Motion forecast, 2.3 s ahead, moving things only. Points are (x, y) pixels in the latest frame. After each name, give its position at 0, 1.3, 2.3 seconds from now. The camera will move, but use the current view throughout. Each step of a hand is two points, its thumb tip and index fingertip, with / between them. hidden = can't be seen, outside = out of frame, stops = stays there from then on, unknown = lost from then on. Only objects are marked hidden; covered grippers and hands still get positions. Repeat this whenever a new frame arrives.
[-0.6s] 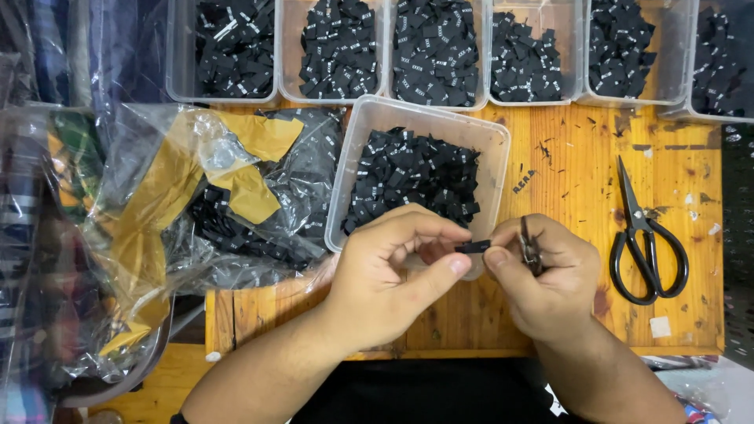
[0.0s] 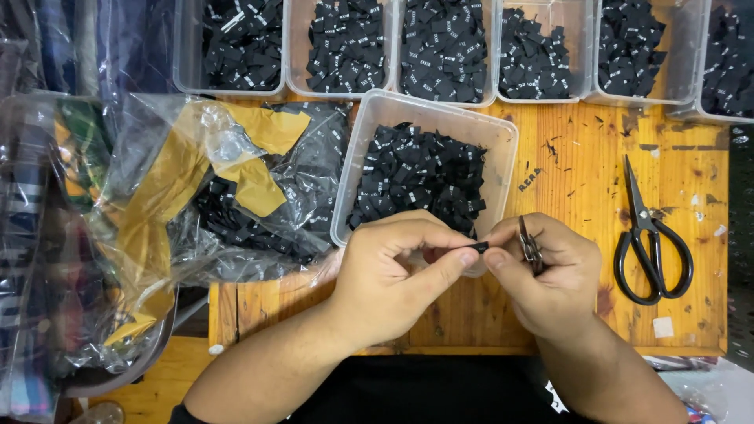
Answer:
right hand: (487, 251)/(491, 243) (490, 259)/(490, 258) (500, 262)/(488, 252)

